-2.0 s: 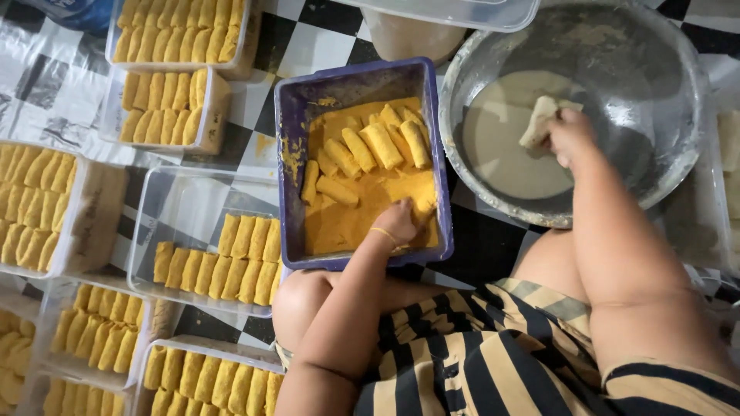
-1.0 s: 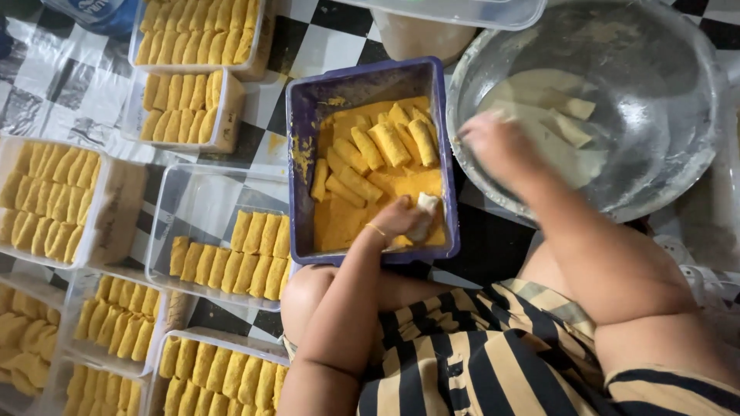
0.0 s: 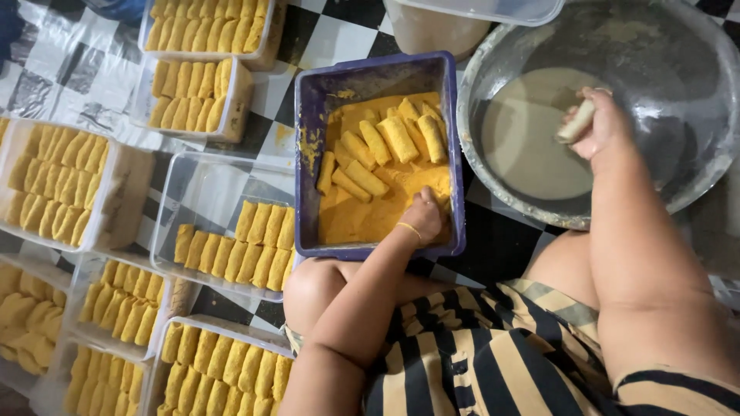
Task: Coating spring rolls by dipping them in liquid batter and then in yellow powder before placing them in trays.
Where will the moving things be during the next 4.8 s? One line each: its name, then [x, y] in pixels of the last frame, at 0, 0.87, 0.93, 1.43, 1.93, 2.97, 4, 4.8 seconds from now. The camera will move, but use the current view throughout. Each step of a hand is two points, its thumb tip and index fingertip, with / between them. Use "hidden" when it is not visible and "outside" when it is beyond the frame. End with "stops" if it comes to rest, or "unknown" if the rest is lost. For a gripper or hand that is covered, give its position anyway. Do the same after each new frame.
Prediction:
spring roll: [576, 121] [409, 194] [407, 190] [410, 210] [423, 213] [367, 160] stops
spring roll: [586, 107] [586, 107] [582, 107] [557, 110] [580, 109] [430, 184] [424, 187] [423, 187]
left hand: [438, 214]/[428, 198] [413, 192]/[411, 206] [424, 206]/[411, 209] [406, 197]/[383, 192] [434, 228]/[422, 210] [436, 203]/[424, 193] [421, 205]/[406, 207] [424, 199]/[419, 191]
right hand: [581, 93]/[580, 96] [491, 123]/[487, 115] [529, 100]/[536, 84] [563, 122]/[564, 101] [580, 101]/[577, 91] [550, 133]/[541, 129] [551, 137]/[549, 133] [542, 141]/[542, 136]

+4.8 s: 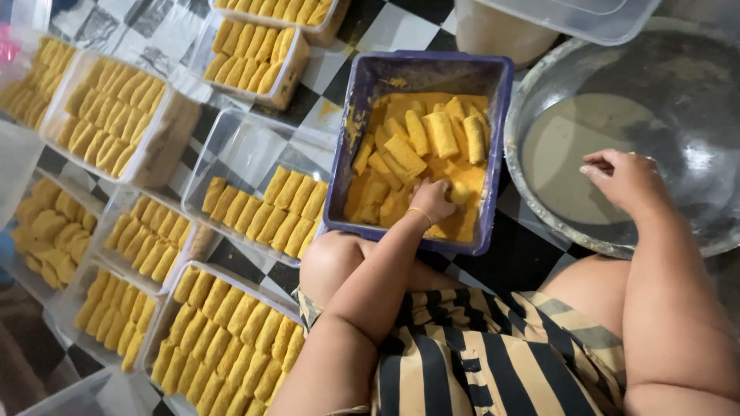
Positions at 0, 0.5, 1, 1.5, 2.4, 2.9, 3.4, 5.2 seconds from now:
spring roll: [405, 155] [405, 155] [405, 155] [405, 155] [388, 153] [330, 161] [343, 162] [326, 162]
spring roll: [458, 191] [356, 146] [263, 170] [276, 178] [263, 182] stops
spring roll: [398, 171] [398, 171] [398, 171] [398, 171] [398, 171] [398, 171] [398, 171] [320, 153]
left hand: [455, 203]/[451, 195] [367, 156]/[364, 136] [271, 176]/[259, 161] [282, 166]/[282, 164] [391, 163]/[376, 136] [331, 160]/[316, 146] [339, 161]/[339, 162] [317, 157]/[317, 149]

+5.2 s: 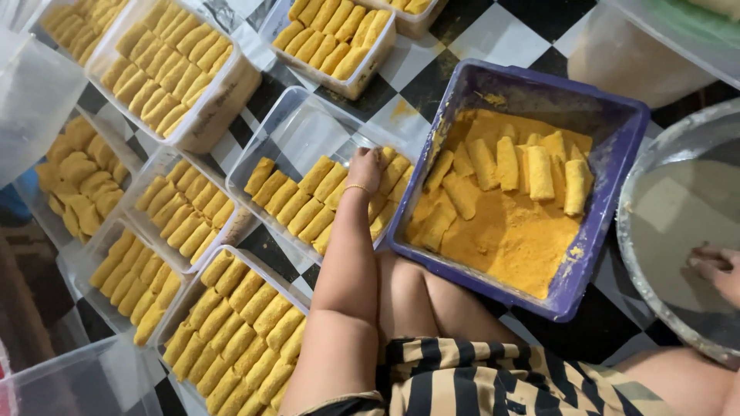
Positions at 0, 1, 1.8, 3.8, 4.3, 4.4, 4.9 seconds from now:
spring roll: [459, 195] [458, 204] [366, 147] stops
spring roll: [439, 170] [439, 170] [439, 170] [352, 138] stops
left hand: [380, 160]/[380, 151] [455, 202]/[463, 196] [361, 152]/[359, 144] [357, 131]/[344, 123] [360, 144]/[351, 133] [362, 148]/[356, 139] [357, 142]/[347, 129]

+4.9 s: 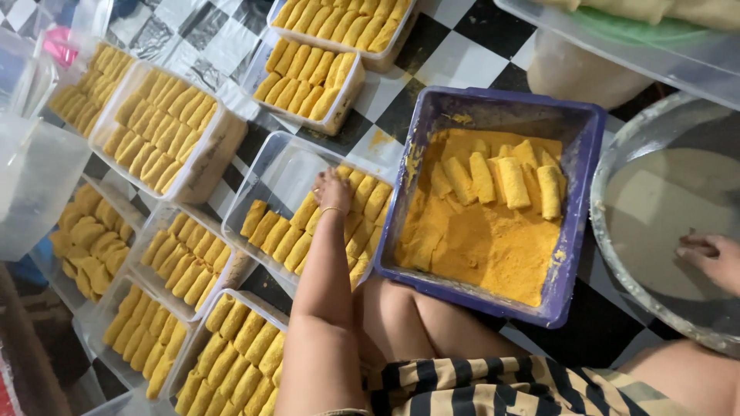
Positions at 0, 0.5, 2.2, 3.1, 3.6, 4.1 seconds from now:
spring roll: [441, 180] [457, 186] [325, 161] stops
spring roll: [459, 180] [459, 180] [459, 180] [445, 156] [299, 180] [288, 173]
left hand: [342, 177]/[331, 166] [439, 185]/[458, 163] [438, 171]/[437, 166] [448, 160]/[440, 149] [309, 184]/[299, 173] [425, 188]/[428, 181]

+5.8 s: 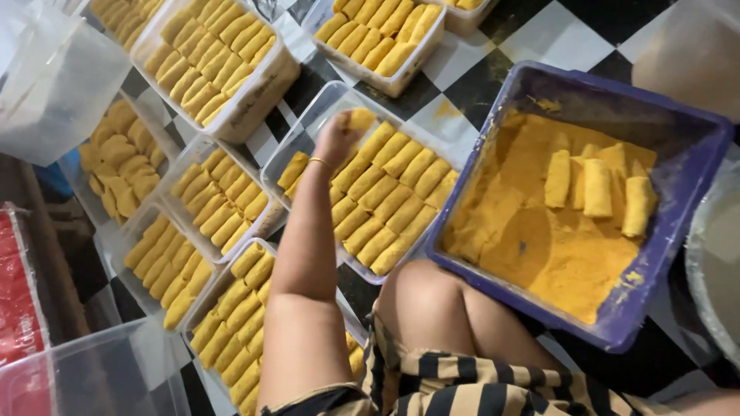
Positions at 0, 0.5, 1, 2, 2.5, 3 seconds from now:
spring roll: [358, 121] [334, 141] hidden hidden hidden hidden
spring roll: hidden hidden hidden [492, 221] [398, 206] [394, 235]
left hand: [368, 134]/[360, 117] [340, 145]/[332, 123] [457, 163]/[458, 169] [493, 229]/[507, 205] [404, 222]/[398, 197] [395, 249]/[388, 248]

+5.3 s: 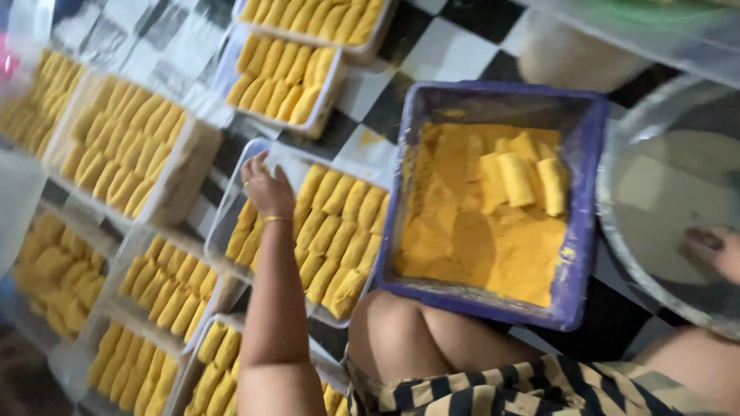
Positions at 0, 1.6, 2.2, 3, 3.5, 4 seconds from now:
spring roll: [491, 181] [295, 168] [293, 176] stops
spring roll: [516, 179] [516, 179] [516, 179] [378, 155] [279, 161] [281, 167]
left hand: [281, 169]/[272, 155] [306, 177]/[295, 165] [433, 163]/[433, 177] [376, 174]/[375, 145] [279, 167]/[274, 157] [391, 160]/[392, 142]

